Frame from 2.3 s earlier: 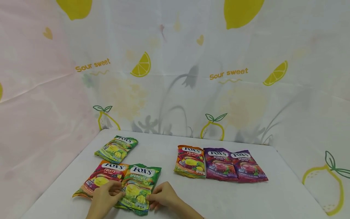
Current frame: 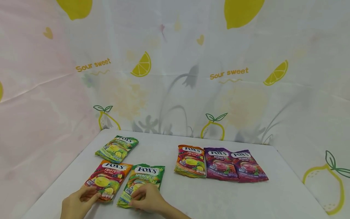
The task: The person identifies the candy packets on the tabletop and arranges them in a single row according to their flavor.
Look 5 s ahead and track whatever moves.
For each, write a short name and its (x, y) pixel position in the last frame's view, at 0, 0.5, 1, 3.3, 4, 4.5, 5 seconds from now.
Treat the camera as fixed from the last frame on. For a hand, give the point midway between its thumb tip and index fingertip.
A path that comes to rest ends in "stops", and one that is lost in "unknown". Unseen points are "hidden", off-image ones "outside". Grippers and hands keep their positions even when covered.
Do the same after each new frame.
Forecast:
left hand: (94, 193) (87, 194) (82, 193) unknown
right hand: (126, 202) (117, 209) (114, 208) (104, 200) (106, 191) (106, 193) (110, 187)

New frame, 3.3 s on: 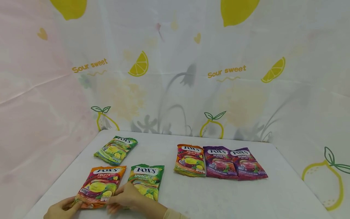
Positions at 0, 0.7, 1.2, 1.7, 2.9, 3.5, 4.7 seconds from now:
orange Fox's Fruits candy packet: (101, 186) (101, 186) (101, 184) (104, 177) (125, 159) (135, 153) (150, 149)
right hand: (103, 202) (105, 193) (105, 195) (109, 188) (129, 168) (140, 161) (153, 156)

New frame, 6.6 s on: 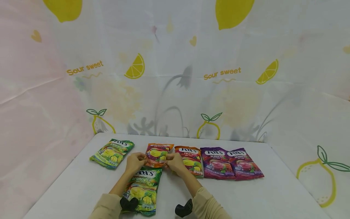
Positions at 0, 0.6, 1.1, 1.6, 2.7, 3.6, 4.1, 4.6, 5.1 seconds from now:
left hand: (143, 160) (146, 162) (145, 164) (145, 166) (144, 168) (144, 167) (138, 162) (127, 160) (114, 158)
right hand: (161, 161) (168, 163) (168, 168) (166, 171) (166, 172) (165, 170) (152, 164) (138, 166) (129, 166)

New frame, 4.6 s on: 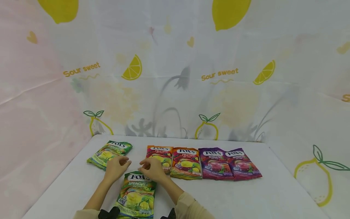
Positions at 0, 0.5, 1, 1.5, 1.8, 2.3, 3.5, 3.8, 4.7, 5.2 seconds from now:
green Fox's candy packet: (110, 155) (110, 155) (110, 155) (110, 155) (110, 155) (111, 155) (114, 157) (117, 158) (128, 159) (133, 159)
left hand: (125, 162) (112, 160) (107, 160) (101, 159) (96, 158) (93, 156) (97, 163) (101, 164) (110, 164) (115, 163)
right hand: (136, 167) (127, 167) (121, 166) (117, 165) (115, 166) (111, 167) (116, 164) (119, 164) (132, 164) (139, 165)

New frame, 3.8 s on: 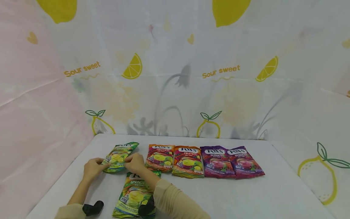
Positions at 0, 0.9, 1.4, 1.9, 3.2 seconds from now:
green Fox's candy packet: (119, 157) (130, 158) (134, 158) stops
left hand: (103, 163) (112, 163) (117, 162) (118, 163) (113, 177)
right hand: (121, 163) (134, 163) (141, 164) (142, 166) (151, 176)

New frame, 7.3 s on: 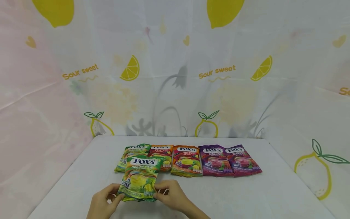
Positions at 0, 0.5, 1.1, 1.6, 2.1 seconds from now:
green Fox's candy packet: (140, 178) (134, 173) (128, 166) (123, 161) (119, 157)
left hand: (120, 193) (114, 185) (106, 178) (102, 172) (97, 167)
right hand: (151, 197) (146, 191) (135, 181) (130, 173) (124, 169)

